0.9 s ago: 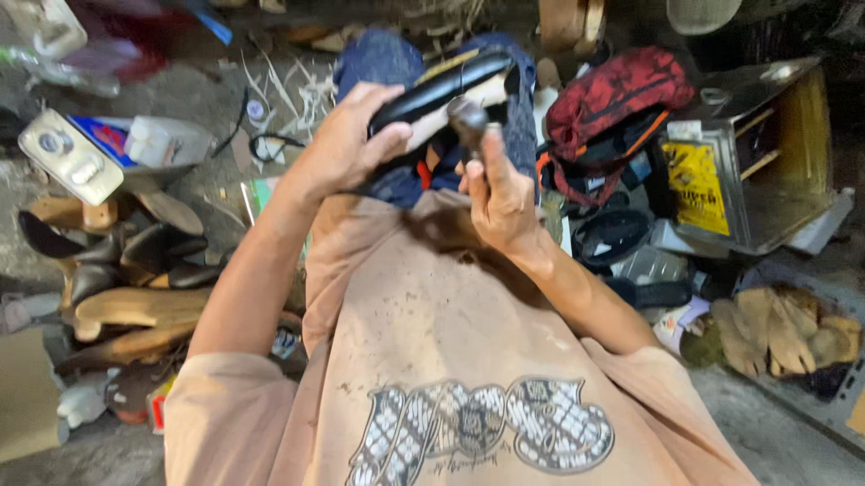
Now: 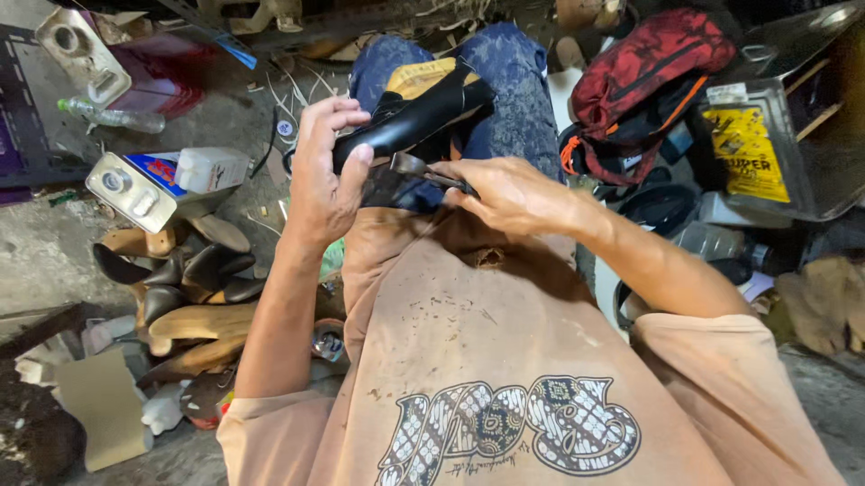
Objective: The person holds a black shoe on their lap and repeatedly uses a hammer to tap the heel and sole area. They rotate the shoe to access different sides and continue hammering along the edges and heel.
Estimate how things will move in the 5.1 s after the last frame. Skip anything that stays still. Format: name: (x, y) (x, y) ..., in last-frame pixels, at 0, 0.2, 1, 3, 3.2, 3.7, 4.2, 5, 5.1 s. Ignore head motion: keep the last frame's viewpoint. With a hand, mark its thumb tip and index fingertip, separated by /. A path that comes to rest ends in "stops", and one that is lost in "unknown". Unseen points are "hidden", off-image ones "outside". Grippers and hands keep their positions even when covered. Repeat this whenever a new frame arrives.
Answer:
black leather shoe on a wooden last: (406, 116) (410, 110) (423, 107) (443, 135) (450, 138) (439, 136) (435, 122) (436, 138) (433, 148)
wooden-handled cobbler's hammer: hidden hidden hidden hidden (567, 58) (465, 153) (422, 156) (435, 144) (461, 130)
metal pincers with dark handles: (435, 174) (431, 168) (445, 164) (531, 235) stops
left hand: (364, 147)/(363, 113) (367, 140)/(367, 114) (376, 137)/(373, 107) (396, 126)/(398, 129) (412, 143)/(403, 129) (416, 164)/(394, 132) (414, 157)/(386, 123) (417, 172)/(392, 138) (413, 168)/(389, 136)
right hand: (444, 193)/(437, 180) (440, 184)/(433, 181) (465, 187)/(458, 153) unknown

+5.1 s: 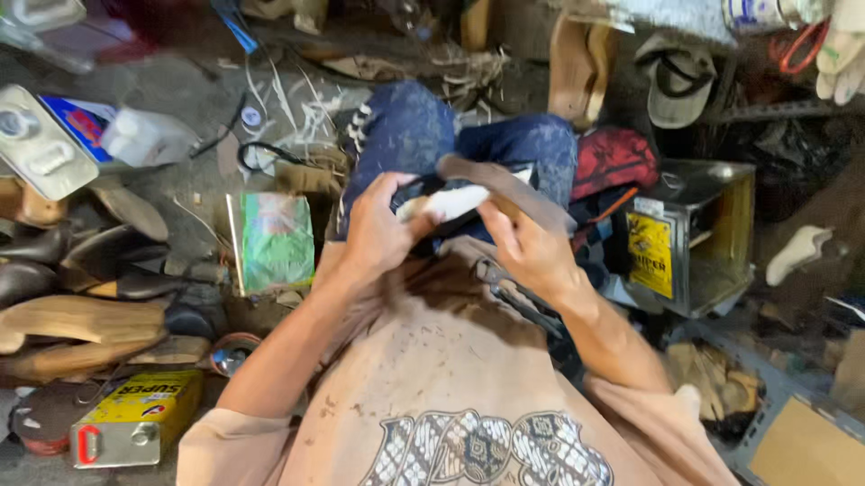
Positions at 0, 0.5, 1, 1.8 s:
black leather shoe on a wooden last: (457, 197) (437, 164) (499, 170) (491, 171)
wooden-handled cobbler's hammer: (507, 197) (611, 219) (610, 246) (615, 221)
left hand: (434, 211)/(416, 173) (465, 194)/(421, 158) (518, 237)/(518, 188) (490, 206)/(479, 176)
right hand: (499, 198)/(492, 207) (586, 229)/(567, 241) (593, 247)/(589, 251) (594, 216)/(585, 220)

